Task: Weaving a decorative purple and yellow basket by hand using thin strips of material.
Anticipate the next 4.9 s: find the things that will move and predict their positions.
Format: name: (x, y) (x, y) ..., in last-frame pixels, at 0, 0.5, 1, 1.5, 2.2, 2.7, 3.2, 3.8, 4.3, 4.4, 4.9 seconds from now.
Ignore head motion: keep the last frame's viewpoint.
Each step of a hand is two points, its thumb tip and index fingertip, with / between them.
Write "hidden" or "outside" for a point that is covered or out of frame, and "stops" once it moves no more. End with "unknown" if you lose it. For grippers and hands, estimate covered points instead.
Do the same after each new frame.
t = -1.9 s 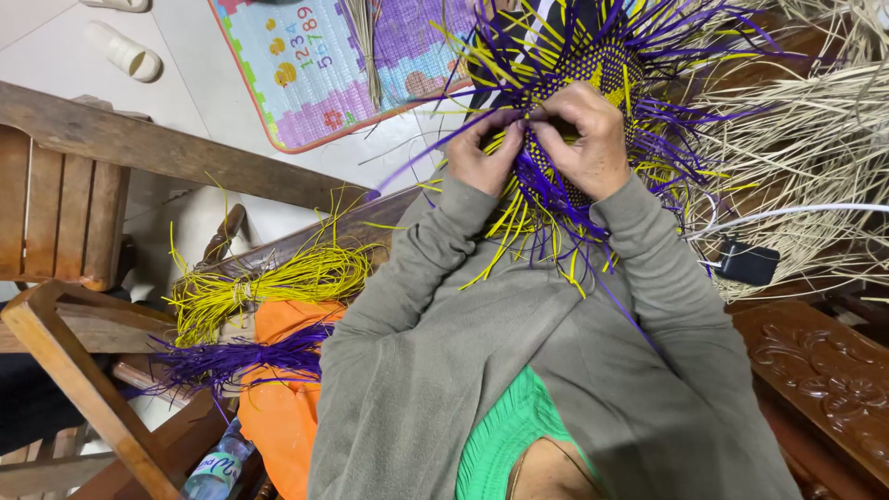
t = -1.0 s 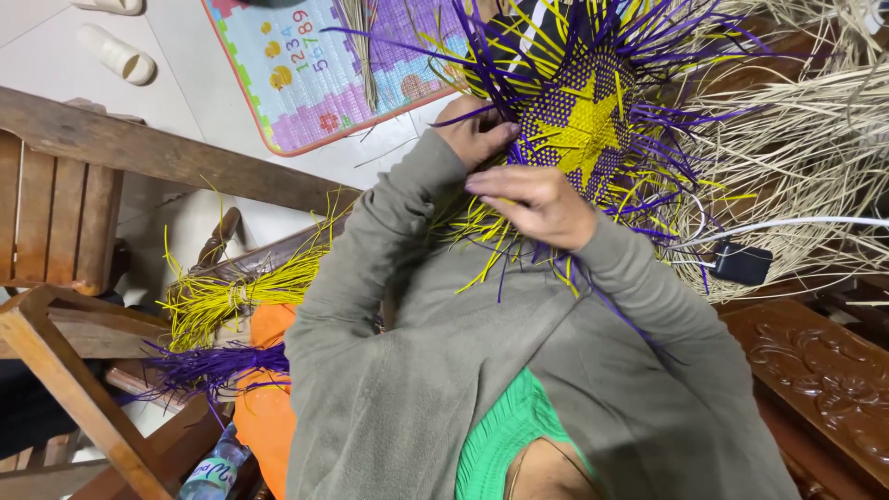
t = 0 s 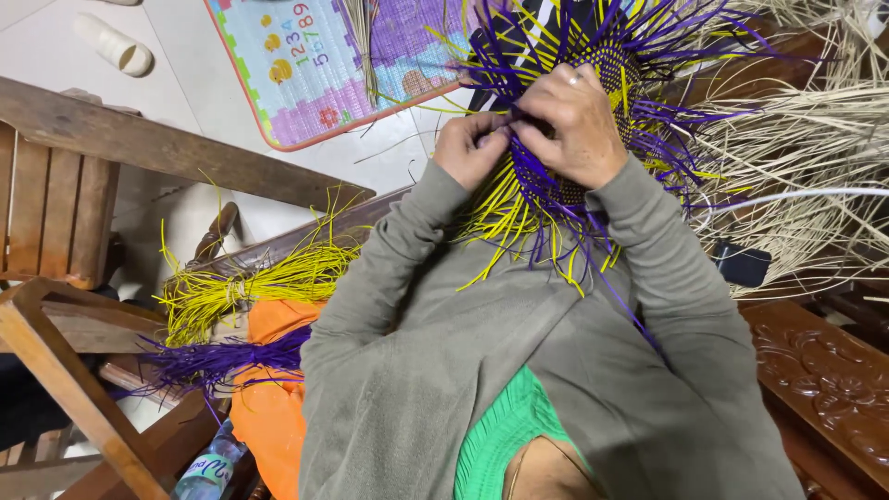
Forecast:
purple and yellow woven basket: (572, 118) (577, 119) (580, 124) (578, 122) (576, 125) (582, 129) (581, 129) (584, 132) (576, 132) (574, 132) (573, 125)
left hand: (503, 134)/(509, 132) (516, 137)/(505, 142) (513, 134)/(513, 125) (519, 139)/(516, 133) (517, 132)/(513, 119) (524, 131)/(521, 121) (521, 138)/(523, 120) (532, 122)/(515, 128) (493, 128)/(500, 117) (496, 128)/(501, 120) (501, 129)/(499, 133)
right hand: (517, 127)/(522, 111) (519, 125)/(517, 113) (532, 131)/(531, 114) (533, 121)/(526, 110) (551, 163)/(541, 151) (534, 185)/(541, 166) (537, 145)/(531, 115) (470, 237)/(476, 220) (587, 124)/(582, 111) (556, 136)/(551, 117) (526, 130)/(530, 112)

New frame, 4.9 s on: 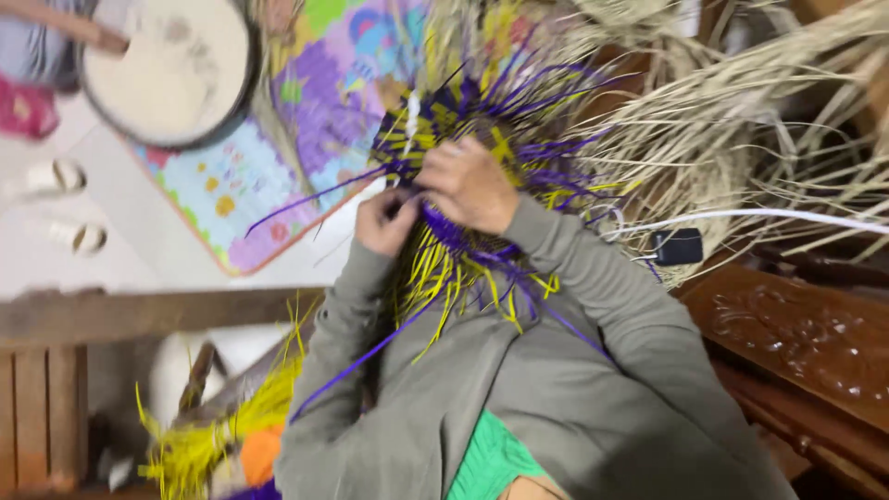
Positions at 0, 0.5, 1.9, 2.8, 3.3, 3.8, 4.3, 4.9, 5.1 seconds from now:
purple and yellow woven basket: (469, 183) (488, 175) (488, 179) (494, 181) (484, 182) (474, 182) (482, 178) stops
left hand: (414, 203)/(415, 205) (422, 201)/(429, 202) (446, 193)/(437, 192) (454, 193)/(439, 178) (443, 202)/(434, 192) (430, 193)/(424, 178) (433, 191)/(425, 186) (427, 192)/(423, 178) (427, 185)/(420, 161)
right hand: (430, 199)/(427, 185) (452, 217)/(450, 202) (449, 186)/(450, 177) (466, 192)/(461, 174) (457, 226)/(459, 196) (439, 189)/(437, 176) (412, 254)/(406, 245) (400, 264)/(387, 254) (402, 258)/(388, 252)

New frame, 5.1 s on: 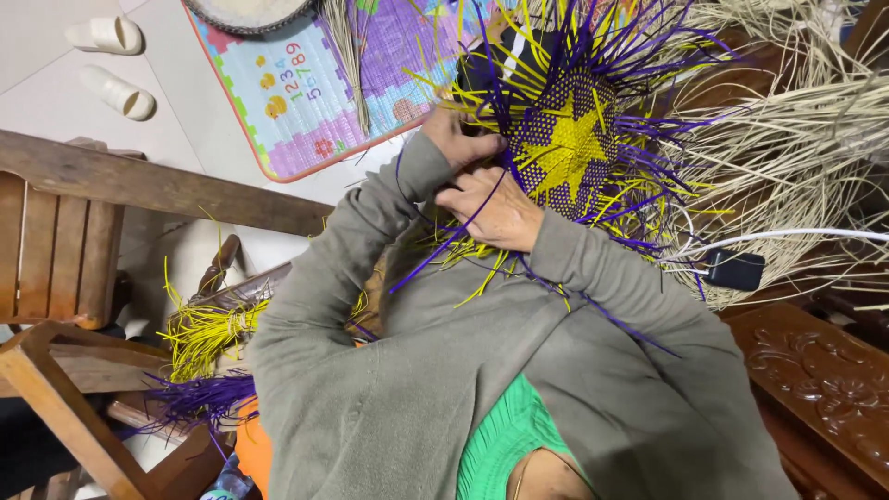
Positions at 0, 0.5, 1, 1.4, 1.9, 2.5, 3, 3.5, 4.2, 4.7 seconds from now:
left hand: (503, 141)/(501, 113) (477, 148)/(485, 134) (489, 145)/(488, 142) (495, 151)/(492, 145) (498, 144)/(502, 143) (492, 141)/(500, 134) (503, 143)/(495, 148) (504, 145)/(502, 139) (503, 142)/(496, 131) (501, 147)/(498, 132)
right hand: (455, 213)/(444, 203) (526, 148)/(523, 138) (505, 147)/(512, 133) (505, 140)/(514, 128) (507, 147)/(507, 135) (506, 144)/(510, 130) (506, 124)/(509, 116) (511, 137)/(516, 129) (518, 154)/(518, 138) (515, 138)/(520, 126)

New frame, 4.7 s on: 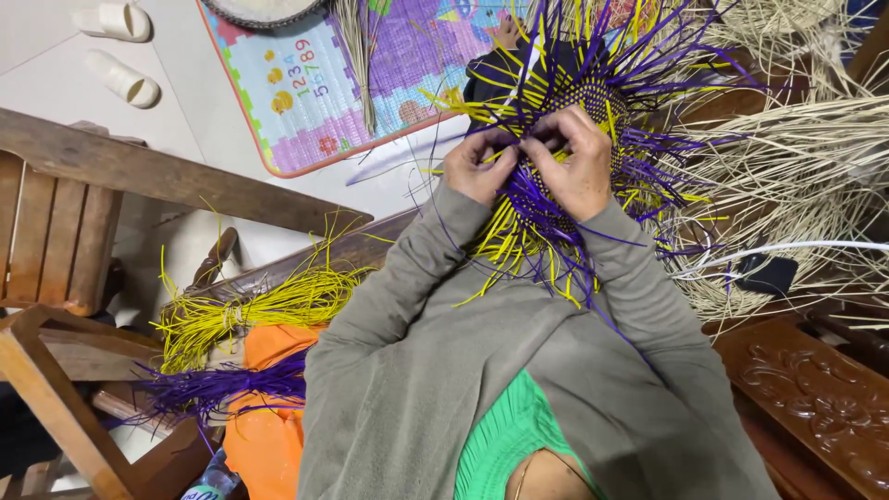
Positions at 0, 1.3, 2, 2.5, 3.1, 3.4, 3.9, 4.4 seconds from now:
left hand: (512, 151)/(510, 137) (518, 143)/(516, 147) (517, 146)/(518, 139) (512, 134)/(511, 140) (524, 143)/(529, 116) (502, 141)/(513, 121) (488, 146)/(494, 145) (503, 151)/(501, 154)
right hand: (528, 143)/(534, 132) (540, 140)/(553, 131) (580, 129)/(595, 116) (499, 174)/(507, 163) (463, 197)/(453, 187) (539, 167)/(522, 154) (525, 162)/(527, 140) (515, 146)/(525, 139)

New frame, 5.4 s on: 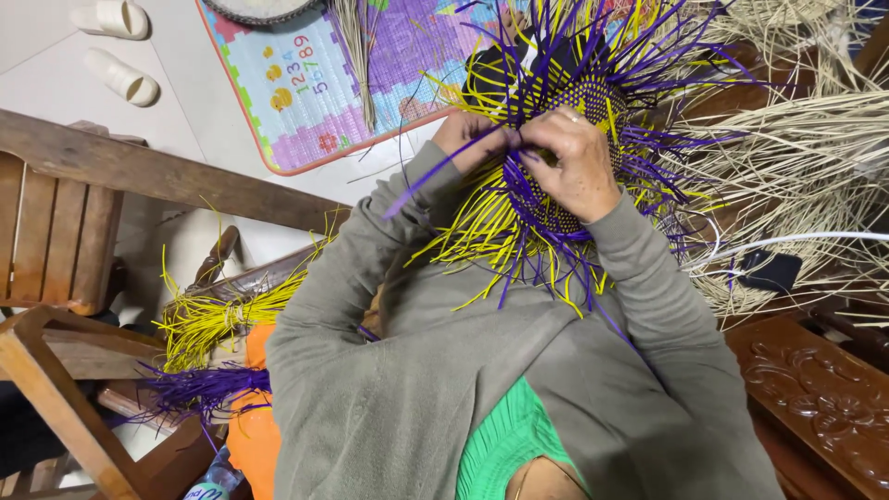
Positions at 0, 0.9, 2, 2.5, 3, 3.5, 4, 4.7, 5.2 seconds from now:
left hand: (506, 139)/(513, 146) (507, 136)/(506, 129) (513, 138)/(506, 132) (515, 138)/(510, 131) (516, 140)/(514, 127) (500, 139)/(495, 136) (500, 170)/(498, 164) (500, 171)/(495, 160) (509, 167)/(507, 166)
right hand: (522, 155)/(526, 139) (522, 129)/(526, 123) (526, 130)/(530, 121) (543, 156)/(536, 147) (545, 122)/(547, 115) (456, 224)/(442, 193) (486, 264)/(476, 245) (510, 167)/(509, 148) (516, 114)/(511, 113)

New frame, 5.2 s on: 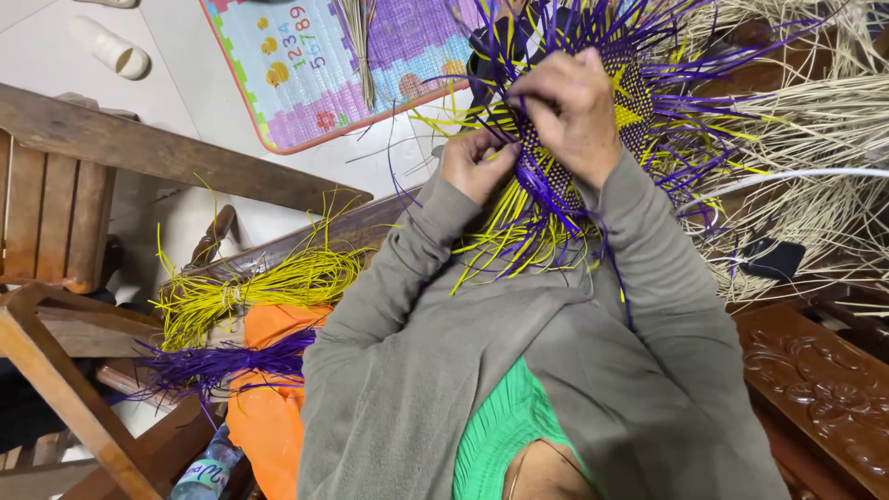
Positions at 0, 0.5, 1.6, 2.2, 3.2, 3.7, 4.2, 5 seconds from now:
left hand: (515, 150)/(513, 150) (502, 148)/(500, 151) (502, 144)/(506, 141) (497, 135)/(505, 133) (504, 138)/(494, 138) (501, 134)/(499, 129) (511, 131)/(502, 136) (512, 131)/(510, 143)
right hand: (525, 95)/(519, 94) (537, 153)/(542, 130) (514, 134)/(520, 122) (522, 136)/(520, 125) (507, 119)/(524, 112) (518, 129)/(523, 115) (516, 115)/(514, 107) (521, 111)/(524, 105)

